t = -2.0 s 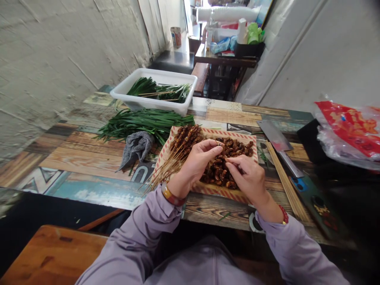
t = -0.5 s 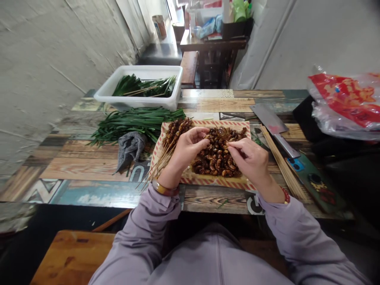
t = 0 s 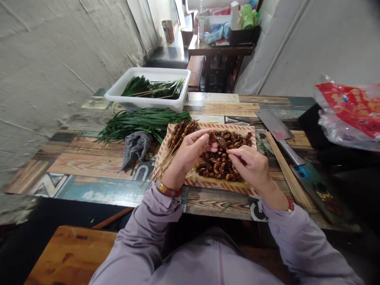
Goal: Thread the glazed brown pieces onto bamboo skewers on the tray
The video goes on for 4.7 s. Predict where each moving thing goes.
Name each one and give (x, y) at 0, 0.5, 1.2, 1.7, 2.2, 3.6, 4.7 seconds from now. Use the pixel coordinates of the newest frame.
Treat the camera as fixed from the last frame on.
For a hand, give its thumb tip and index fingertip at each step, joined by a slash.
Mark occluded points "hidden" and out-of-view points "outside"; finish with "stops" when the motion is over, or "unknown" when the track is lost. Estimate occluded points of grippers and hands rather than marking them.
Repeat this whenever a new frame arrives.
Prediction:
glazed brown piece: (212, 139) (212, 140) (213, 138) (213, 138) (202, 136) (204, 137) (209, 139)
left hand: (213, 136)/(216, 132) (213, 140)/(211, 136) (214, 141)/(213, 135) (214, 140)/(211, 135) (202, 131)/(198, 131) (205, 132)/(201, 133) (212, 136)/(205, 136)
right hand: (231, 156)/(226, 155) (231, 157)/(225, 155) (231, 157)/(225, 155) (230, 157)/(224, 155) (228, 160)/(222, 156) (226, 161)/(219, 157) (226, 158)/(218, 156)

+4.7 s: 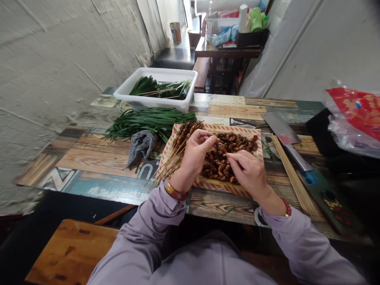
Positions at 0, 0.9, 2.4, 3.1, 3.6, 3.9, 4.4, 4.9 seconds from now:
bamboo skewer with glazed brown pieces: (223, 150) (222, 153) (220, 150) (225, 147) (233, 143) (232, 144) (233, 145) (227, 150)
glazed brown piece: (216, 140) (213, 138) (213, 137) (219, 138) (228, 133) (228, 134) (227, 134) (220, 140)
glazed brown piece: hidden hidden hidden hidden hidden hidden (220, 142) (211, 132)
left hand: (218, 137)/(211, 137) (214, 135)/(217, 134) (212, 134)/(216, 133) (215, 134)/(217, 129) (217, 147)/(219, 146) (215, 154)/(216, 151) (220, 143)/(218, 142) (211, 136)/(211, 128)
right hand: (232, 160)/(223, 157) (230, 163)/(226, 161) (227, 158)/(224, 161) (233, 156)/(229, 159) (242, 152)/(237, 155) (241, 152)/(237, 155) (241, 153)/(237, 156) (235, 157)/(232, 160)

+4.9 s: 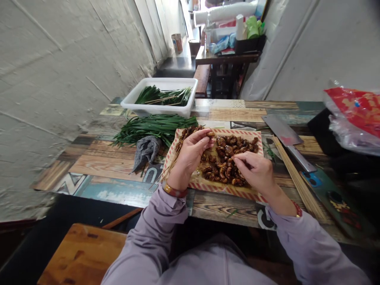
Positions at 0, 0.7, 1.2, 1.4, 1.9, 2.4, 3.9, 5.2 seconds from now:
glazed brown piece: (211, 135) (209, 138) (205, 134) (201, 132) (199, 132) (201, 133) (205, 138) (206, 138)
left hand: (212, 139)/(211, 132) (209, 137)/(208, 132) (208, 137)/(205, 130) (204, 135)/(201, 129) (202, 134)/(199, 129) (202, 133)/(199, 129) (208, 136)/(203, 132) (206, 136)/(206, 134)

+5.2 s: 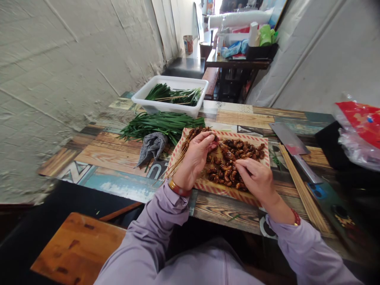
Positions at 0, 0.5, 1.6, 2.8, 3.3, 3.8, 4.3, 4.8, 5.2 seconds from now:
glazed brown piece: (215, 139) (216, 138) (215, 138) (229, 148) (223, 143) (225, 143) (222, 140) (214, 135) (214, 136)
left hand: (215, 137)/(215, 135) (215, 134)/(218, 133) (215, 134)/(216, 133) (235, 151)/(231, 150) (223, 138)/(224, 139) (226, 142)/(227, 141) (220, 137)/(223, 136) (212, 133)/(215, 131) (213, 134)/(216, 131)
right hand: (237, 166)/(234, 166) (236, 166)/(232, 166) (236, 163)/(232, 166) (239, 162)/(234, 164) (237, 163)/(232, 165) (238, 164)/(231, 159) (239, 164)/(231, 157) (238, 167)/(230, 159) (238, 167)/(229, 160)

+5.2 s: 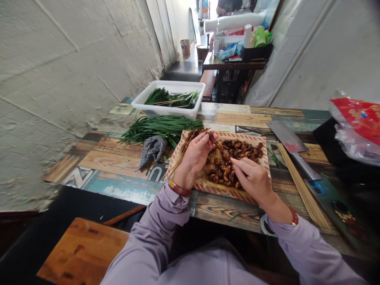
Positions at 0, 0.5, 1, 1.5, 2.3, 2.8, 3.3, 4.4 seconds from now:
glazed brown piece: (212, 137) (213, 137) (218, 143) (217, 141) (216, 141) (213, 139) (212, 140) (219, 140)
left hand: (210, 136)/(214, 133) (211, 135)/(214, 132) (224, 146)/(220, 137) (223, 144)/(218, 136) (221, 143)/(216, 135) (213, 137)/(210, 136) (211, 137)/(209, 137) (223, 142)/(219, 134)

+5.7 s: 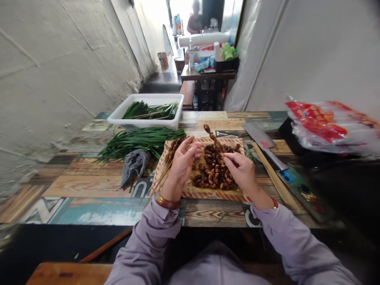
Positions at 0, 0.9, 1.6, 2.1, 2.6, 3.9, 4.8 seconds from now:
bamboo skewer with glazed brown pieces: (218, 146) (179, 155) (165, 164) (170, 165) hidden hidden hidden
left hand: (198, 147)/(195, 138) (173, 281)/outside outside (189, 238)/(230, 233) (193, 143)/(199, 141) (188, 146)/(195, 143) (187, 144)/(195, 143)
right hand: (226, 159)/(221, 157) (172, 160)/(181, 161) (160, 166)/(164, 171) (210, 158)/(210, 157) (274, 161)/(269, 159) (272, 169)/(275, 172) (266, 173)/(268, 176)

